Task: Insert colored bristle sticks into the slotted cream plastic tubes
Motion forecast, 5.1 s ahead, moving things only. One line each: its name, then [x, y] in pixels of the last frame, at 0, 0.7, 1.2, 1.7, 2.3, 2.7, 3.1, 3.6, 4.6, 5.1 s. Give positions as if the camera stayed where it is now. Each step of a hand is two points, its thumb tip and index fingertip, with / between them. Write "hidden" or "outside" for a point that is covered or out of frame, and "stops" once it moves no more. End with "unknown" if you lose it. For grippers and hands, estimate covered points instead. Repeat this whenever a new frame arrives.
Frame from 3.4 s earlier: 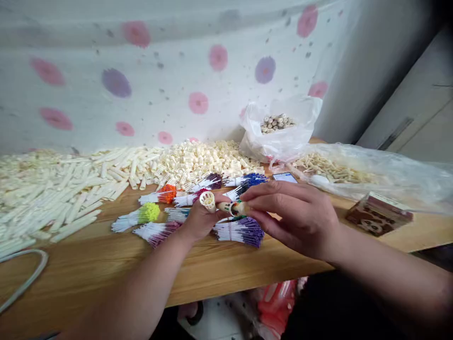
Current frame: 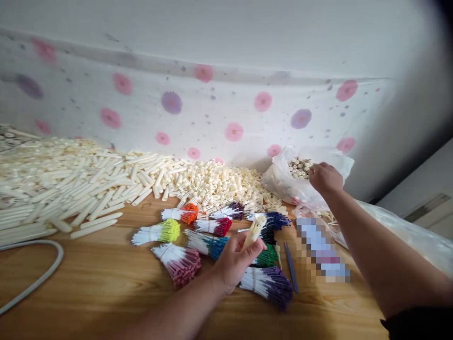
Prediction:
slotted cream plastic tube: [253, 232] [108, 217] [105, 223] [180, 207] [220, 217] [213, 220] [213, 221] [215, 233] outside [297, 325]
slotted cream plastic tube: [249, 238] [156, 230] [109, 226] [195, 218] [228, 235] [221, 248] [219, 236] [235, 243] outside outside
left hand: [262, 240]/[265, 250] [120, 222]/[118, 225] [102, 232]/[101, 231] [195, 220]/[196, 211] [227, 224]/[231, 223] [221, 226]/[223, 225] [225, 229]/[226, 218] [237, 251]/[239, 234] outside outside

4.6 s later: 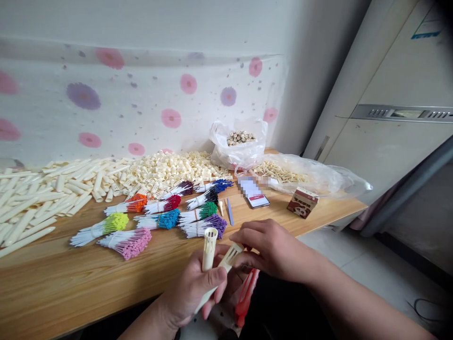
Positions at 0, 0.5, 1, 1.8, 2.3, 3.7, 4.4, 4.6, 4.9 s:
slotted cream plastic tube: [209, 250] [208, 238] [183, 205] [182, 197] [186, 209] [199, 221] [186, 203] [202, 218] [197, 212]
slotted cream plastic tube: [220, 274] [221, 242] [199, 213] [194, 205] [197, 208] hidden [184, 218] stops
left hand: [228, 267]/[239, 256] [223, 250]/[231, 245] [203, 212]/[202, 210] [199, 205]/[198, 205] [199, 219]/[205, 210] [205, 233]/[197, 238] [198, 215]/[195, 219] [199, 225]/[195, 230] [198, 224]/[193, 231]

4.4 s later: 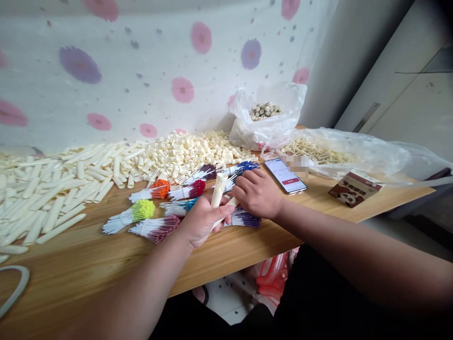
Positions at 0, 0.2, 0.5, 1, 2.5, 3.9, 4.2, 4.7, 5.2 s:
slotted cream plastic tube: [219, 191] [236, 206] [231, 201] [226, 197] [78, 221] [174, 189] [166, 190] [174, 196] [177, 199]
slotted cream plastic tube: [226, 211] [227, 211] [228, 212] [230, 214] hidden [109, 216] stops
orange-tipped bristle stick: hidden hidden hidden hidden hidden [187, 186] [184, 185] [187, 200] [191, 189]
left hand: [236, 205]/[231, 209] [235, 215]/[230, 220] [235, 214]/[228, 222] [241, 214]/[233, 220] [87, 226]/[90, 225] [193, 192]/[190, 199] [186, 191]/[187, 199] [192, 203]/[196, 207] [188, 195]/[188, 199]
right hand: [232, 191]/[237, 193] [237, 203]/[244, 205] [236, 196]/[241, 199] [237, 197]/[243, 200] [169, 189]/[171, 184] [190, 188]/[190, 188] [187, 189]/[185, 188] [188, 200]/[193, 201] [197, 193]/[199, 196]

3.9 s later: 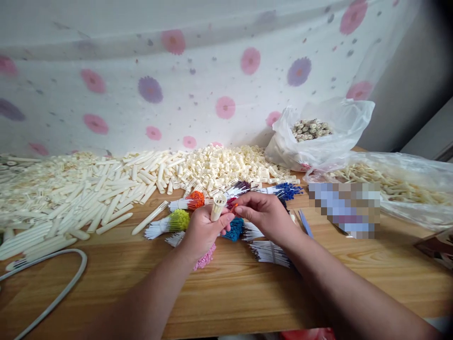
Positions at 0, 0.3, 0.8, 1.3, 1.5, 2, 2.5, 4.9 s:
slotted cream plastic tube: [217, 207] [211, 208] [218, 216] [219, 217] [223, 222] [225, 219] [224, 212] [171, 184]
orange-tipped bristle stick: [232, 207] [230, 206] [237, 228] [259, 227] [250, 228] [248, 227] hidden hidden
left hand: [236, 214]/[231, 220] [232, 213]/[229, 220] [238, 229]/[239, 232] [230, 215]/[229, 219] [232, 219]/[230, 223] [232, 226]/[231, 211] [222, 219]/[229, 203] [168, 181]/[179, 186]
right hand: [236, 210]/[234, 209] [234, 211]/[231, 209] [239, 228]/[244, 229] [267, 233]/[270, 239] [254, 231]/[252, 243] [250, 231]/[247, 234] [243, 216]/[238, 216] [194, 210]/[198, 213]

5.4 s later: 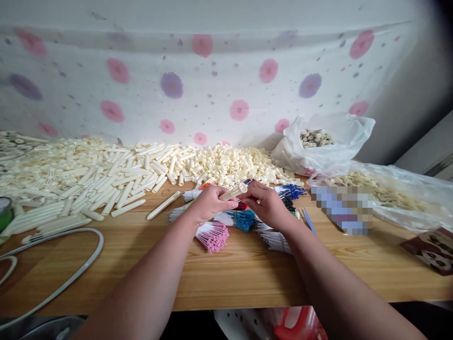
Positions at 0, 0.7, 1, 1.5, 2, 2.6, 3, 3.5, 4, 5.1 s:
slotted cream plastic tube: [234, 193] [228, 191] [228, 200] [230, 201] [231, 202] [236, 193] [236, 192] [234, 190] [185, 166] [240, 197]
yellow-tipped bristle stick: hidden [244, 193] [283, 190] [275, 206] [259, 201] [248, 194] hidden hidden hidden hidden
left hand: [239, 204]/[234, 205] [244, 200]/[237, 201] [241, 200]/[239, 200] [239, 200]/[240, 202] [240, 201]/[240, 204] [237, 196]/[241, 190] [240, 196]/[237, 189] [239, 195]/[232, 185] [181, 165]/[193, 173] [248, 206]/[233, 211]
right hand: [244, 199]/[240, 201] [245, 194]/[247, 197] [298, 196]/[302, 194] [287, 216]/[282, 220] [266, 207]/[264, 207] [254, 195]/[248, 196] [252, 194]/[249, 196] [249, 193]/[246, 198] [219, 221]/[217, 226] [252, 201]/[249, 203]

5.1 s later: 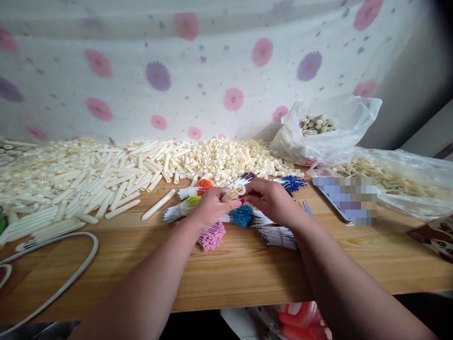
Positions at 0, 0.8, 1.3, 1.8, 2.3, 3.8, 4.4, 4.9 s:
slotted cream plastic tube: [234, 193] [223, 192] [219, 190] [223, 197] [231, 200] [232, 192] [228, 190] [223, 188]
left hand: [243, 202]/[227, 208] [242, 200]/[235, 206] [239, 202]/[237, 206] [234, 194]/[233, 197] [238, 200]/[236, 197] [242, 197]/[236, 203] [240, 198]/[236, 200] [243, 202]/[240, 207]

